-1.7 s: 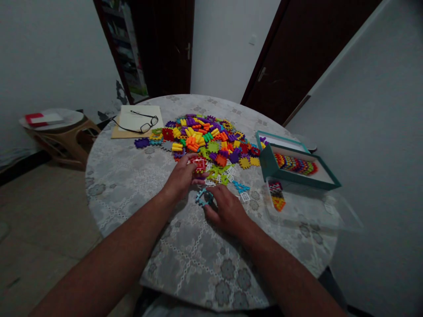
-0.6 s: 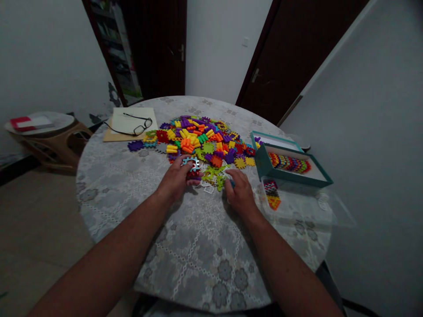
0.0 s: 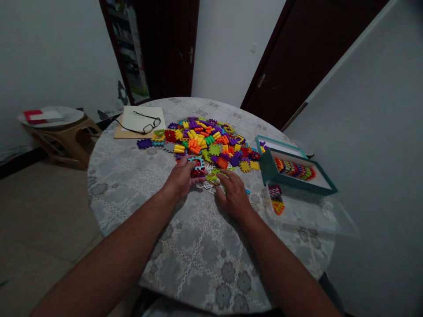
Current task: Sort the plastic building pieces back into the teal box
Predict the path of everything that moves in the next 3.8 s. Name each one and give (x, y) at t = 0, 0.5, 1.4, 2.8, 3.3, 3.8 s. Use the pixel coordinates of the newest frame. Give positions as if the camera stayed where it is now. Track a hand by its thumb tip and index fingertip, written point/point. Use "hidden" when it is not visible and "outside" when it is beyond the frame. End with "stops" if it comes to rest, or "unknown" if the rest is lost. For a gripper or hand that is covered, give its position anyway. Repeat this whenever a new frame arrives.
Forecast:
stack of red, blue and green plastic pieces: (198, 168) (201, 172) (216, 184) (215, 182) (223, 185) (218, 192)
light blue square frame piece: (196, 163) (201, 166) (210, 181) hidden hidden hidden
lime green square piece: (214, 177) (221, 185) (220, 182) hidden hidden hidden
left hand: (198, 162)/(198, 156) (204, 166)/(203, 159) (219, 186)/(222, 176) (218, 185)/(218, 172) (219, 194)/(224, 171) (217, 199)/(225, 189)
right hand: (219, 189)/(216, 176) (221, 195)/(221, 192) (227, 183)/(225, 181) (218, 193)/(218, 175) (224, 193)/(223, 177) (218, 201)/(215, 183)

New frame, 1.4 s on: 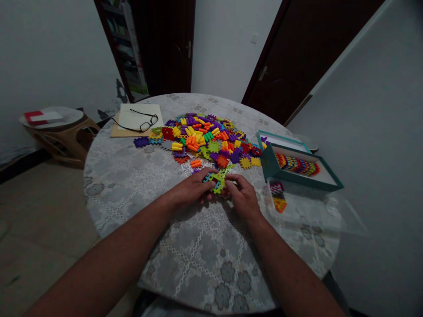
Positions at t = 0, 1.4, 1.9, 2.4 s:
left hand: (217, 184)/(220, 174) (216, 183)/(217, 170) (218, 192)/(223, 169) (216, 198)/(224, 187)
right hand: (226, 181)/(224, 178) (217, 191)/(216, 173) (222, 192)/(221, 175) (216, 200)/(213, 182)

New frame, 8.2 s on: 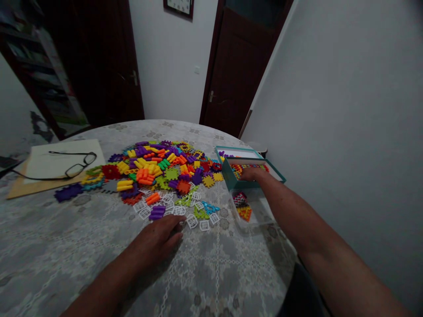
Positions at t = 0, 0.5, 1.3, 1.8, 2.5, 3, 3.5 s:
yellow ribbed piece: (125, 185) (125, 185) (125, 185) (125, 185) (125, 185) (155, 214) (189, 214)
left hand: (181, 234)/(187, 221) (180, 236)/(189, 223) (163, 208)/(167, 203) (101, 190)/(88, 179) (118, 181)/(107, 180) (146, 205)/(138, 199) (183, 204)/(179, 198)
right hand: (237, 182)/(238, 178) (245, 175)/(248, 173) (192, 215)/(193, 202) (190, 217)/(190, 207) (190, 218)/(189, 208) (191, 216)/(190, 206) (198, 209)/(193, 201)

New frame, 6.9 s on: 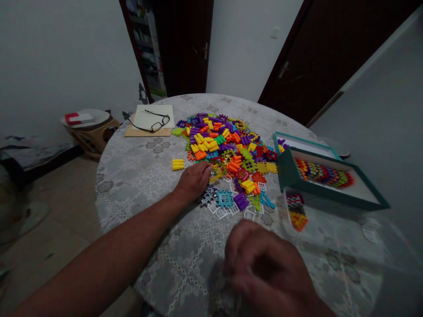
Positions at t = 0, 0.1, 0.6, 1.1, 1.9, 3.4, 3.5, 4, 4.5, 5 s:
stack of blue, yellow and purple plastic pieces: (225, 199) (225, 199) (225, 198) (225, 194) (226, 199) (229, 197) (228, 196) (224, 202) (212, 203) (212, 199)
dark purple square piece: hidden hidden hidden hidden hidden (210, 188) (207, 187) (210, 175) (210, 194) hidden
left hand: (212, 168)/(213, 172) (211, 167)/(212, 172) (211, 173)/(217, 172) (222, 186)/(230, 187) (213, 186)/(216, 183) (213, 198)/(223, 178) (208, 197)/(216, 181) (207, 174)/(207, 178) (209, 199)/(217, 199) (212, 208)/(220, 201)

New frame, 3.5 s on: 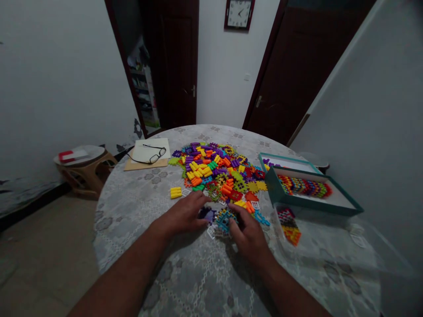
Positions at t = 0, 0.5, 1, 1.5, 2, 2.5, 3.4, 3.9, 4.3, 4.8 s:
stack of blue, yellow and purple plastic pieces: (225, 218) (222, 224) (211, 227) (211, 223) (214, 218) (213, 219) (214, 211) (214, 219) (215, 219) (220, 226)
dark purple square piece: (205, 212) (207, 199) (209, 219) hidden hidden hidden hidden hidden hidden hidden
left hand: (207, 222)/(213, 204) (204, 199)/(205, 203) (208, 223)/(215, 223) (211, 233)/(219, 225) (210, 226)/(220, 216) (208, 225)/(217, 219) (209, 219)/(215, 213) (211, 227)/(217, 219) (214, 227)/(219, 209) (213, 205)/(214, 198)
right hand: (229, 220)/(227, 206) (228, 224)/(223, 212) (219, 235)/(210, 222) (218, 232)/(212, 216) (252, 223)/(252, 221) (246, 218)/(243, 214) (226, 227)/(221, 210) (220, 227)/(214, 212) (219, 226)/(215, 213) (225, 232)/(217, 219)

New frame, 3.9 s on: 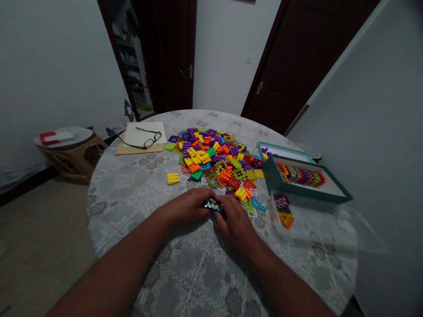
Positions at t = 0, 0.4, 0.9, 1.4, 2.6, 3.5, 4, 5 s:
stack of blue, yellow and purple plastic pieces: (212, 205) (213, 205) (218, 212) (221, 212) (214, 214) (214, 211) (218, 207) (224, 207)
left hand: (210, 212)/(215, 205) (212, 213)/(218, 195) (211, 191)/(212, 185) (213, 183)/(212, 184) (210, 211)/(219, 203) (210, 214)/(219, 206) (212, 212)/(220, 194) (218, 216)/(227, 206)
right hand: (218, 212)/(213, 199) (217, 212)/(214, 199) (223, 217)/(216, 205) (226, 219)/(219, 208) (222, 223)/(213, 211) (219, 219)/(213, 200) (223, 215)/(223, 201) (224, 218)/(225, 209)

